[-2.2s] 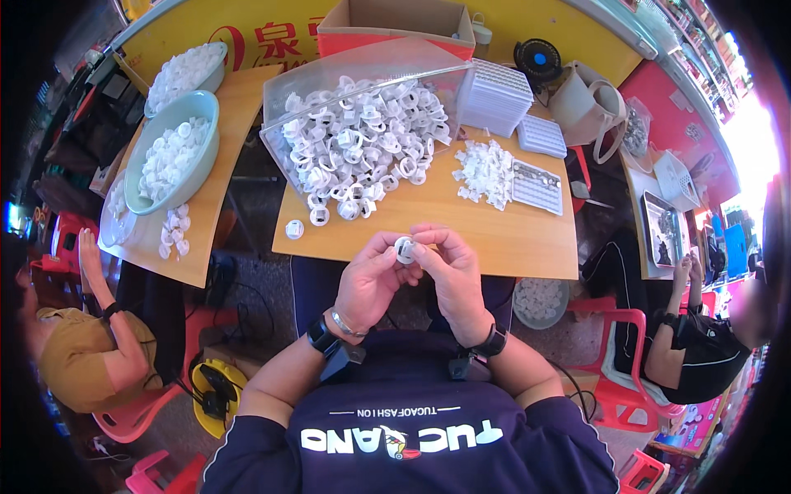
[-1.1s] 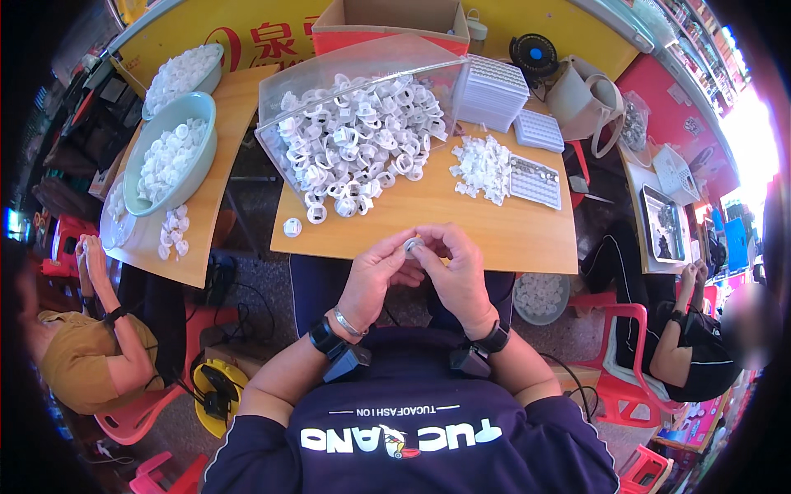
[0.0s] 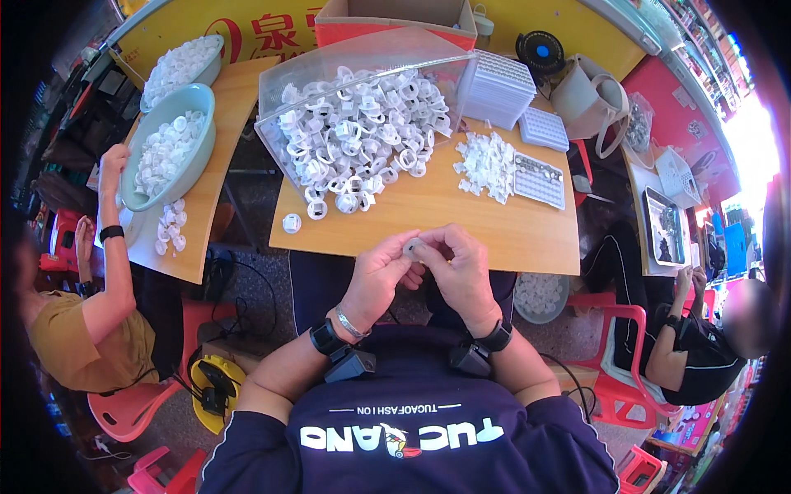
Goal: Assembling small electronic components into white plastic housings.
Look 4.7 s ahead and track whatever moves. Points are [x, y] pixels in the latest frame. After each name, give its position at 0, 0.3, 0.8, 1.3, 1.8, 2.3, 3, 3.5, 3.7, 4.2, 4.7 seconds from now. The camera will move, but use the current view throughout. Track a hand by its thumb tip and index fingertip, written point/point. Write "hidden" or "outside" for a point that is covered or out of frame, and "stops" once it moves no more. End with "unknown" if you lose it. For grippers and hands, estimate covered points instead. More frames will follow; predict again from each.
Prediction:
white plastic ring housing: [412, 248] [418, 250] [419, 248] [420, 248] [422, 246] [420, 238] [409, 245] [412, 249] [405, 248] [399, 227] [423, 197]
left hand: [409, 254]/[420, 234] [404, 248]/[424, 237] [411, 252]/[424, 233] [414, 255]/[425, 234] [416, 254]/[424, 231] [414, 247]/[423, 225] [409, 252]/[415, 242] [405, 248]/[418, 236] [406, 248]/[414, 236] [401, 227]/[403, 218] [422, 201]/[423, 189]
right hand: [418, 250]/[423, 241] [429, 241]/[423, 242] [426, 252]/[430, 243] [428, 252]/[433, 244] [427, 251]/[431, 241] [426, 243]/[430, 235] [416, 263]/[419, 248] [417, 247]/[422, 239] [412, 242]/[419, 238] [407, 218]/[417, 218] [426, 200]/[431, 193]

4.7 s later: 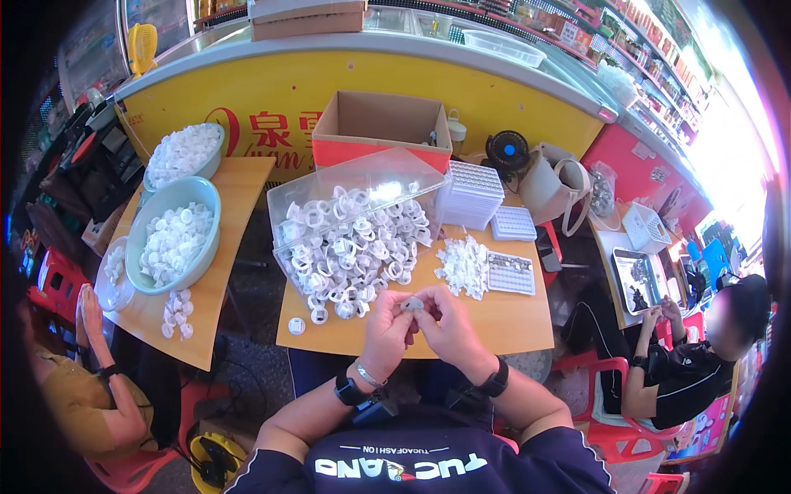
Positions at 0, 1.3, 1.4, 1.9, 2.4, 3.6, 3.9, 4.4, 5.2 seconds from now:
white plastic ring housing: [403, 277] [403, 277] [403, 277] [403, 277] [414, 277] [412, 340] [408, 343] stops
left hand: [411, 308]/[411, 298] [368, 326]/[373, 312] [363, 327]/[367, 314] [355, 331]/[361, 319] [374, 329]/[380, 317] [396, 341]/[410, 322] [389, 344]/[404, 327] [384, 336]/[398, 335] [387, 337]/[397, 338]
right hand: [415, 307]/[418, 302] [474, 251]/[474, 250] [455, 249]/[455, 248] [410, 270]/[409, 266] [422, 273]/[420, 271] [423, 334]/[418, 337] [419, 338]/[414, 344] [413, 333]/[413, 332] [409, 344]/[407, 340]

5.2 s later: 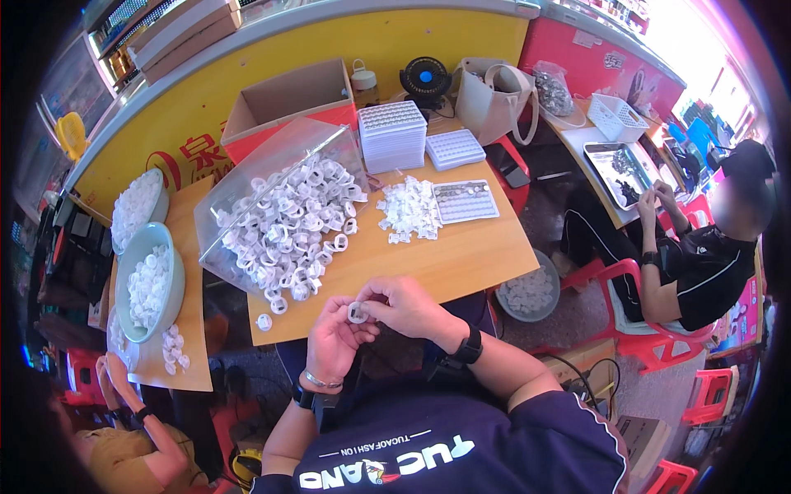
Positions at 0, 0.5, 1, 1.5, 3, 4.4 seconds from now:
right hand: [365, 308]/[363, 304] [445, 215]/[446, 213] [485, 194]/[486, 192] [391, 295]/[389, 290] [494, 186]/[493, 182] [370, 310]/[371, 308]

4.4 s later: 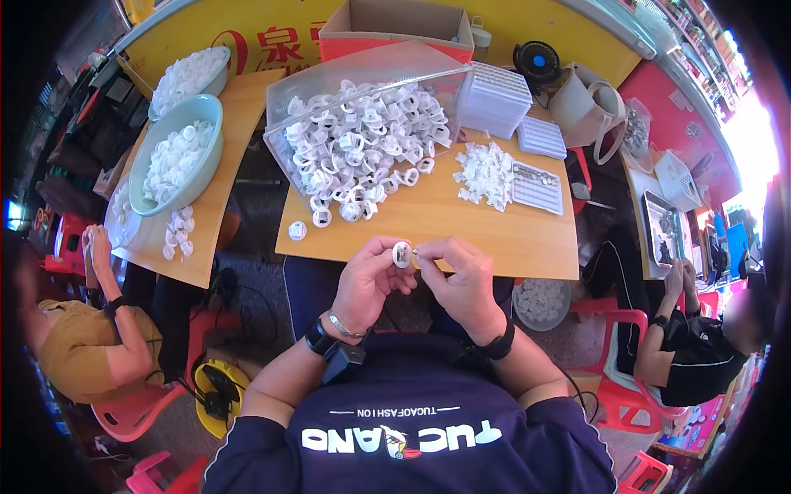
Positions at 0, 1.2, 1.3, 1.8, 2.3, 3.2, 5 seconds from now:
left hand: [390, 249]/[405, 248] [398, 253]/[411, 254] [400, 253]/[412, 253] [398, 254]/[412, 247] [396, 252]/[411, 244] [390, 250]/[405, 239] [376, 244]/[387, 242]
right hand: [426, 255]/[429, 253] [415, 264]/[414, 260] [415, 261]/[414, 257] [416, 258]/[418, 252] [413, 250]/[416, 248] [411, 248]/[411, 247] [459, 194]/[465, 191]

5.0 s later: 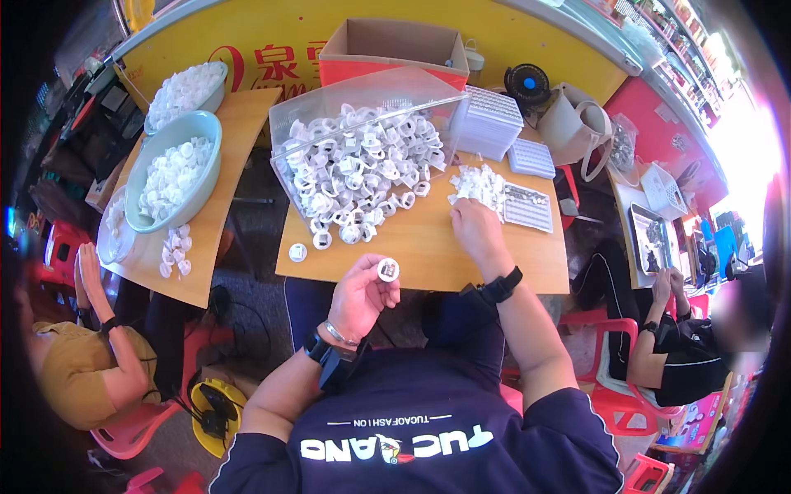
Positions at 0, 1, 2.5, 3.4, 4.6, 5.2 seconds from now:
white plastic ring housing: [388, 269] [397, 273] [398, 278] [399, 270] [399, 276] [406, 267]
small white plastic cover: hidden [410, 253] [425, 266] [416, 257] [402, 276] hidden
left hand: [375, 266]/[386, 264] [384, 266]/[399, 267] [386, 270]/[398, 272] [386, 264]/[399, 265] [392, 268]/[400, 270] [394, 268]/[408, 262]
right hand: [453, 216]/[459, 213] [415, 255]/[411, 246] [430, 264]/[426, 260] [422, 262]/[418, 255] [406, 275]/[408, 270] [413, 267]/[415, 262]

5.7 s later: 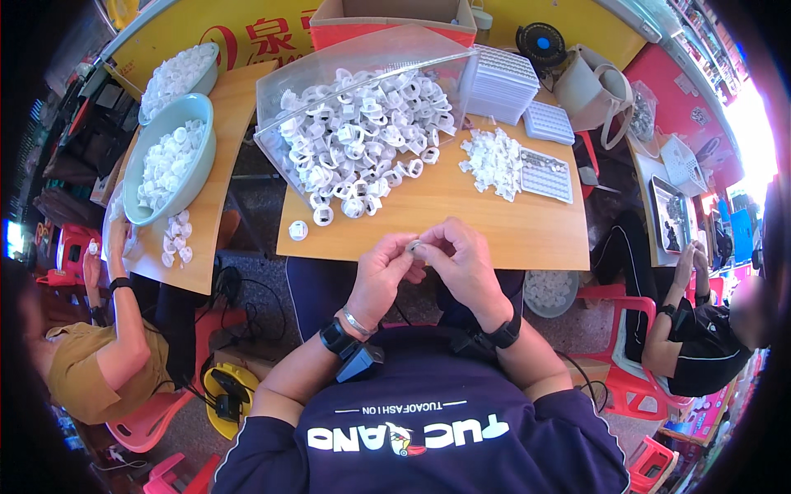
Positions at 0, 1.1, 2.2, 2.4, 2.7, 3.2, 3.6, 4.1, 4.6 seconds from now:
white plastic ring housing: [414, 247] [414, 243] [412, 248] [413, 251] [415, 247] [398, 245] [459, 154] hidden hidden
left hand: [411, 253]/[419, 238] [410, 248]/[417, 236] [408, 254]/[417, 234] [409, 259]/[418, 238] [411, 256]/[418, 239] [390, 244]/[402, 238] [393, 239]/[393, 204] [382, 242]/[388, 215] [390, 246]/[396, 228]
right hand: [423, 246]/[428, 242] [418, 246]/[419, 239] [423, 251]/[422, 240] [423, 251]/[423, 240] [424, 248]/[425, 238] [403, 256]/[406, 239] [468, 153]/[468, 148] [518, 34]/[516, 27] [517, 157]/[515, 154]

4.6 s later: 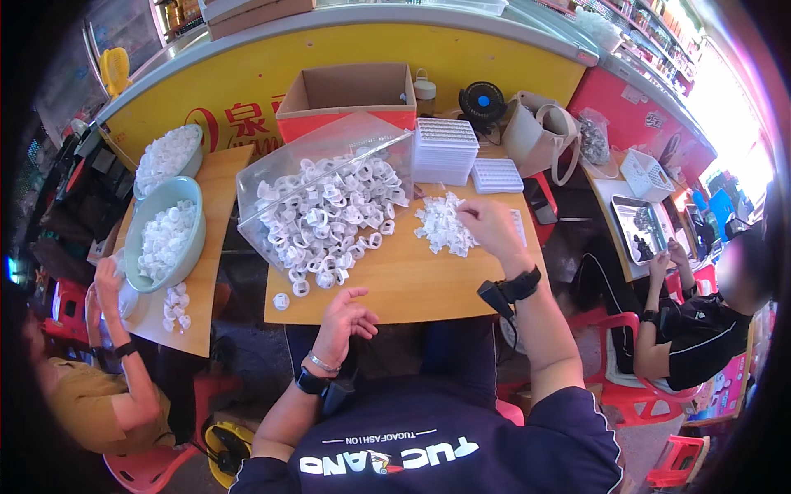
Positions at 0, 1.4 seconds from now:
left hand: [361, 308]/[366, 292] [374, 293]/[392, 285]
right hand: [465, 215]/[464, 213] [397, 289]/[398, 294]

